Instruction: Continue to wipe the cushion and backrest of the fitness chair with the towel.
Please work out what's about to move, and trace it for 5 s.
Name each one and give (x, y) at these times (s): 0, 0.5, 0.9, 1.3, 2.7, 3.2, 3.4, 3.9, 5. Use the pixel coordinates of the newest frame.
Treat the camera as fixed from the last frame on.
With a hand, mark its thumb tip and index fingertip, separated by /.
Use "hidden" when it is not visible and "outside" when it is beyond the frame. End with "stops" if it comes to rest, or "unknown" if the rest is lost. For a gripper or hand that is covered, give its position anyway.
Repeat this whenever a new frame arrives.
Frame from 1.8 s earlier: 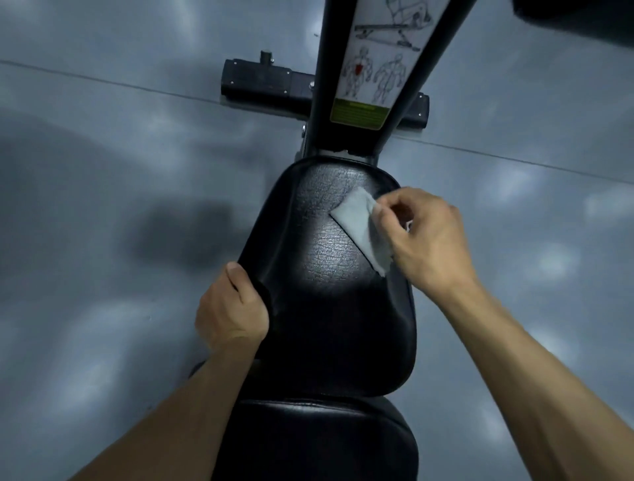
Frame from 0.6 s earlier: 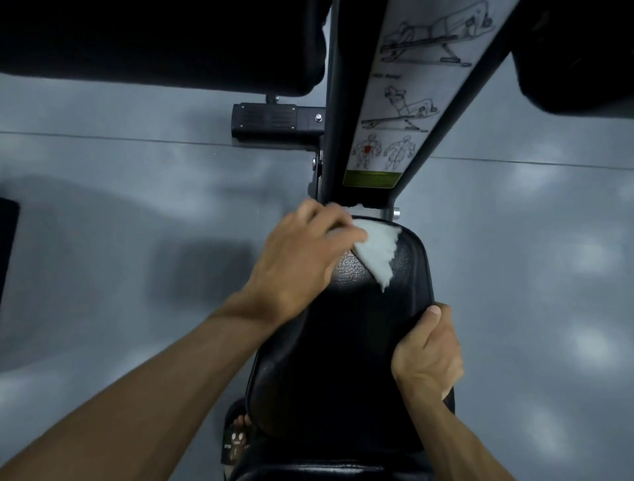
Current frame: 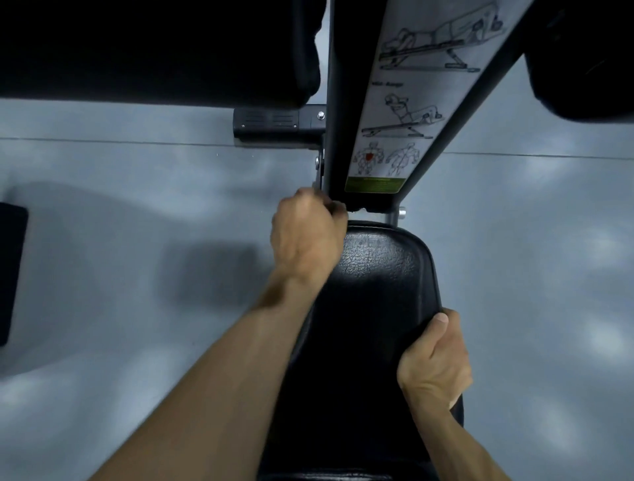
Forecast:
small pale gray-green towel: hidden hidden hidden (470, 227) (312, 204) (322, 134) (313, 142) (341, 165) (395, 185)
left hand: (334, 202)/(329, 205) (345, 224)/(345, 222) (367, 240)/(368, 237) (440, 231)/(451, 223) (316, 199)/(321, 193) (310, 127)/(319, 111) (316, 148)/(321, 123) (331, 170)/(335, 144) (392, 161)/(384, 165)

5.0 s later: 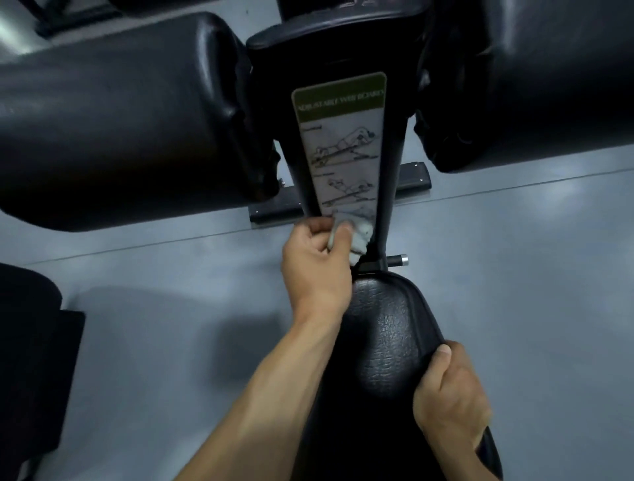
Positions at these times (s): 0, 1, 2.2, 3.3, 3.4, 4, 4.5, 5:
small pale gray-green towel: (352, 236) (427, 192) hidden (464, 353) (478, 394) (453, 329) outside outside
left hand: (346, 220)/(340, 223) (393, 201)/(405, 196) (399, 200)/(408, 190) (423, 375)/(461, 368) (431, 411)/(474, 410) (444, 327)/(452, 329) outside/(513, 480) outside
right hand: (448, 351)/(440, 356) (447, 348)/(438, 355) (449, 350)/(438, 359) (489, 383)/(493, 342) (513, 439)/(509, 394) outside outside outside

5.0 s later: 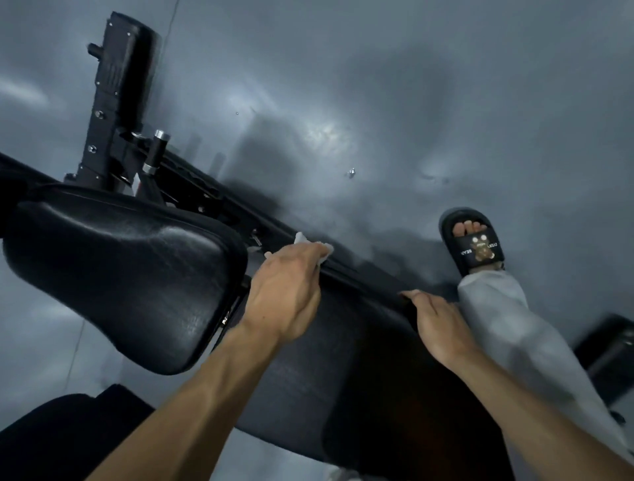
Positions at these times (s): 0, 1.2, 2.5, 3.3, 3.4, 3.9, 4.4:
small pale gray-green towel: (311, 247) (433, 304) (279, 319) (230, 306) (237, 317) (287, 391) hidden
left hand: (308, 269)/(325, 251) (447, 347)/(450, 324) (282, 342)/(288, 363) (278, 339)/(283, 355) (278, 340)/(282, 356) (273, 387)/(267, 373) unknown
right hand: (422, 298)/(404, 290) (447, 296)/(426, 293) (307, 337)/(290, 324) (238, 313)/(241, 303) (250, 325)/(249, 316) (269, 390)/(284, 382) unknown

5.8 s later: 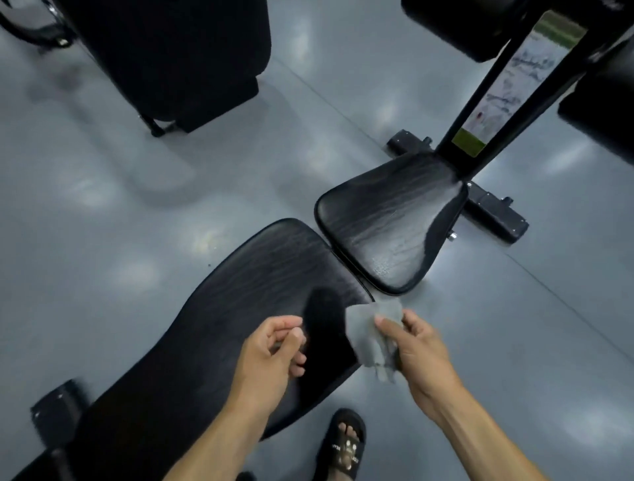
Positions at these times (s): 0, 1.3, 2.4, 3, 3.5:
small pale gray-green towel: (372, 335) (250, 314) (103, 282) hidden hidden
left hand: (298, 331)/(304, 323) (212, 376)/(219, 372) outside/(29, 296) unknown
right hand: (372, 318)/(376, 320) (248, 347)/(230, 325) (118, 249)/(131, 215) unknown

